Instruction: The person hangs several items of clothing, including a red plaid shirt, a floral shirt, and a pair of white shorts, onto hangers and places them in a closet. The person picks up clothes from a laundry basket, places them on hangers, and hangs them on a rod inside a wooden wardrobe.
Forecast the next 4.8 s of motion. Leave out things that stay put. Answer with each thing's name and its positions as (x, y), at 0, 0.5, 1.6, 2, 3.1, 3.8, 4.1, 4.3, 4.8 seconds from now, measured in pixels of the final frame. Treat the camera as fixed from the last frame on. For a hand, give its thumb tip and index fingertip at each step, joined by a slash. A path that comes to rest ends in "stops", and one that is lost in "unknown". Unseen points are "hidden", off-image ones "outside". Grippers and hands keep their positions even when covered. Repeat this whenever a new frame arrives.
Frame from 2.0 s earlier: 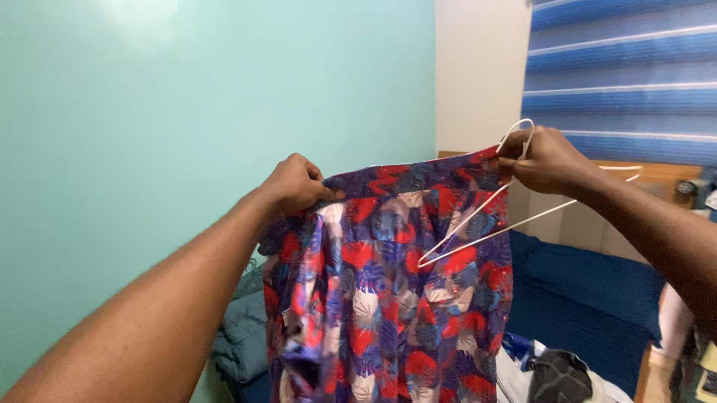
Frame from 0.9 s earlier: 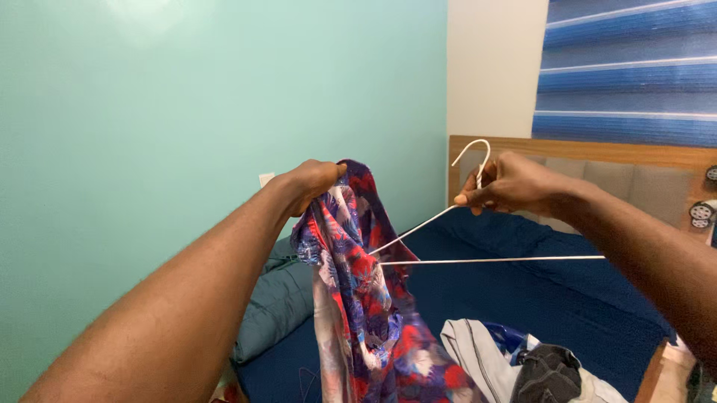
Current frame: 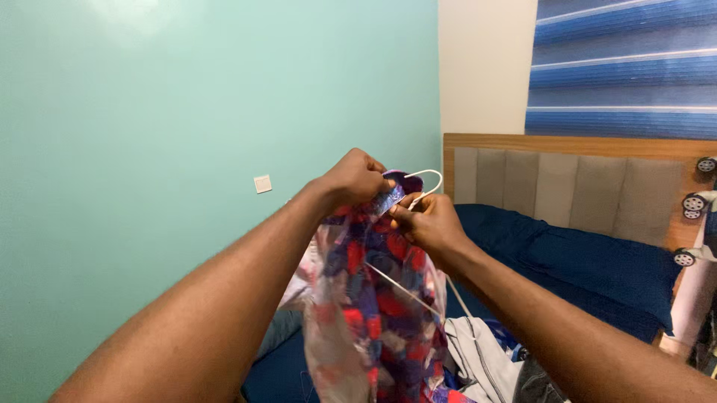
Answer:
red and purple floral shirt: (370, 297) (351, 303) (342, 288) (336, 293) (342, 308) (372, 306) (377, 309) (383, 313) (387, 318)
white wire hanger: (409, 257) (401, 253) (345, 193) (325, 226) (325, 207) (361, 205) (370, 212) (376, 223) (377, 222)
left hand: (393, 180)/(385, 191) (406, 206)/(375, 213) (336, 143)/(308, 174) (323, 184)/(284, 202) (331, 188)/(295, 193) (372, 207)/(350, 204) (375, 211)/(361, 211) (360, 213)/(352, 215) (368, 231)/(353, 229)
right hand: (391, 208)/(393, 215) (398, 211)/(397, 195) (395, 269)/(389, 270) (422, 195)/(416, 211) (405, 271)/(398, 241) (369, 154)/(365, 163) (362, 166)/(365, 173) (369, 173)/(371, 179) (366, 173)/(370, 180)

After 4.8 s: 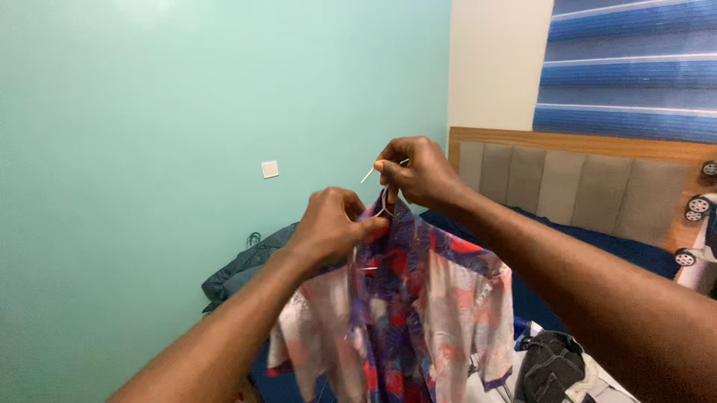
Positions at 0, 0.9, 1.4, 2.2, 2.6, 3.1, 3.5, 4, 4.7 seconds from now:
red and purple floral shirt: (390, 308) (380, 298) (372, 315) (355, 301) (313, 305) (264, 315) (189, 345) outside hidden
white wire hanger: (384, 213) (393, 196) (385, 198) (351, 185) (290, 181) (212, 182) (83, 177) outside hidden
left hand: (374, 221)/(359, 219) (331, 244)/(320, 222) (380, 186)/(382, 186) (344, 127)/(338, 149) (283, 119)/(284, 140) (190, 113)/(196, 134) (60, 136)/(36, 165) outside unknown
right hand: (376, 164)/(379, 170) (397, 140)/(395, 146) (374, 144)/(376, 148) (364, 194)/(359, 190) (332, 189)/(321, 181) (313, 204)/(316, 209) (234, 196)/(239, 198) (41, 224)/(65, 224) outside

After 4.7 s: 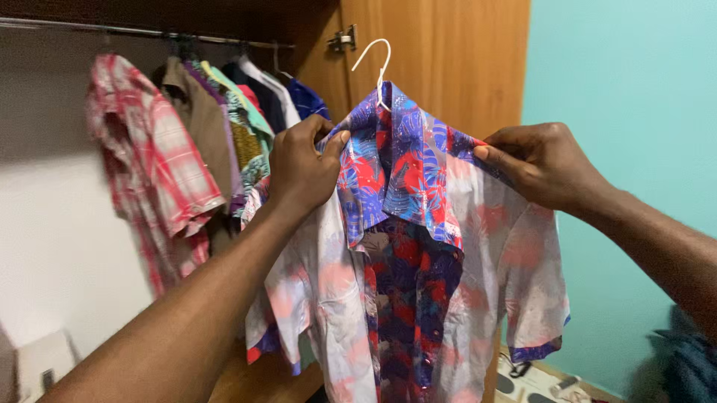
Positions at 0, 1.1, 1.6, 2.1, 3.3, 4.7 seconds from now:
red and purple floral shirt: (403, 252) (254, 235) (191, 218) (169, 198) (147, 219) (187, 192)
white wire hanger: (381, 101) (156, 68) (92, 30) (45, 2) (37, 59) (130, 66)
left hand: (345, 134)/(332, 136) (143, 144)/(84, 119) (101, 116)/(43, 111) (75, 90)/(21, 84) (96, 101)/(74, 106) (206, 103)/(193, 92)
right hand: (480, 154)/(481, 154) (259, 106)/(267, 109) (192, 67)/(204, 73) (118, 52)/(105, 32) (136, 106)/(137, 94) (215, 106)/(224, 99)

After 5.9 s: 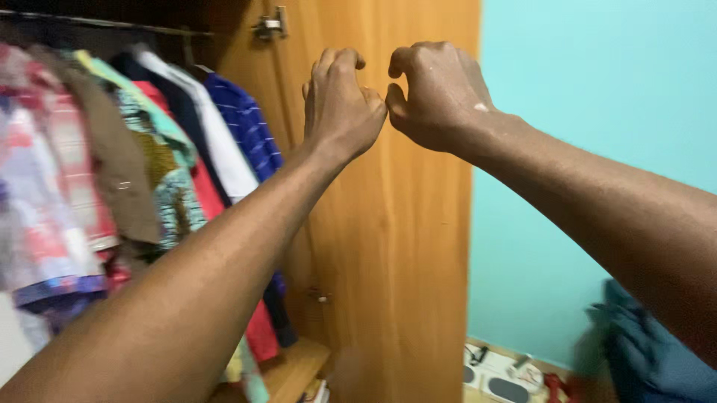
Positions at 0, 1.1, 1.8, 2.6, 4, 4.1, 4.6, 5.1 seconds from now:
left hand: (360, 94)/(357, 69) outside outside outside outside outside outside outside
right hand: (401, 92)/(401, 72) outside outside outside outside outside outside outside

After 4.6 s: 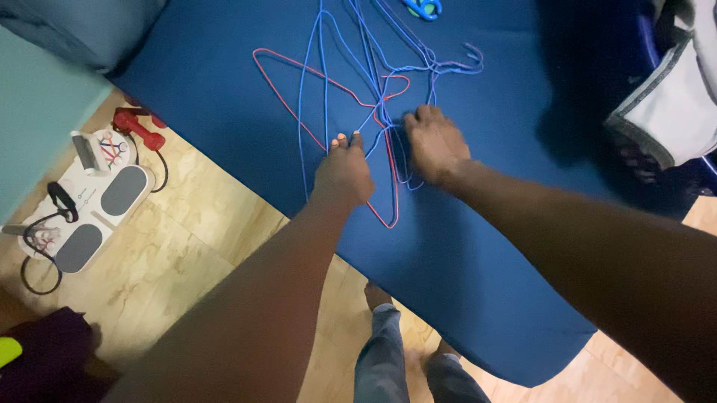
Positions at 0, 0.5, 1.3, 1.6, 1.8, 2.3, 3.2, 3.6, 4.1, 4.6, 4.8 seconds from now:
blue wire hanger: (338, 121) (327, 128) (311, 291) hidden hidden hidden hidden hidden hidden outside outside
white and dark gray inside-out pants: (674, 95) (674, 95) (674, 95) (674, 95) (674, 95) (674, 95) (674, 95) (674, 95) (674, 95) (609, 114) (606, 110)
left hand: (359, 173)/(352, 132) (366, 178)/(356, 131) (345, 113)/(347, 94) (403, 120)/(405, 111) (481, 148)/(478, 152) unknown
right hand: (419, 149)/(410, 120) (401, 184)/(395, 141) (370, 112)/(388, 42) (426, 142)/(431, 99) (535, 139)/(530, 142) unknown

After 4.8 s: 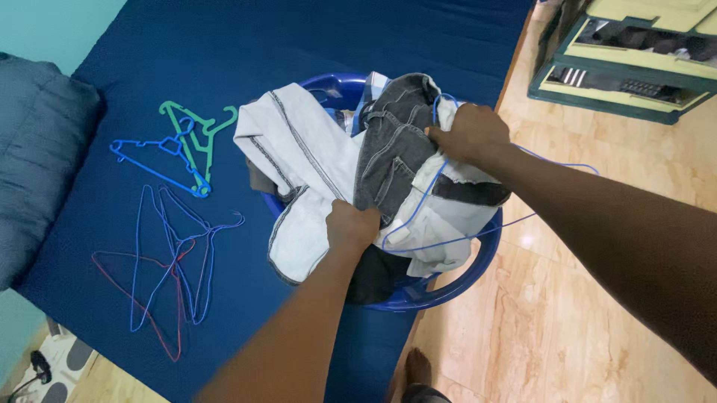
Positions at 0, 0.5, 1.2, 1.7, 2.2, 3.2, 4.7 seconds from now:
blue wire hanger: (459, 193) (474, 181) (574, 125) (641, 402) hidden hidden hidden
white and dark gray inside-out pants: (387, 179) (397, 168) (366, 165) hidden hidden hidden hidden
left hand: (370, 211)/(346, 211) (380, 206)/(363, 209) (196, 71)/(179, 84) unknown
right hand: (428, 134)/(464, 131) (457, 116)/(484, 114) outside (683, 70)/outside unknown

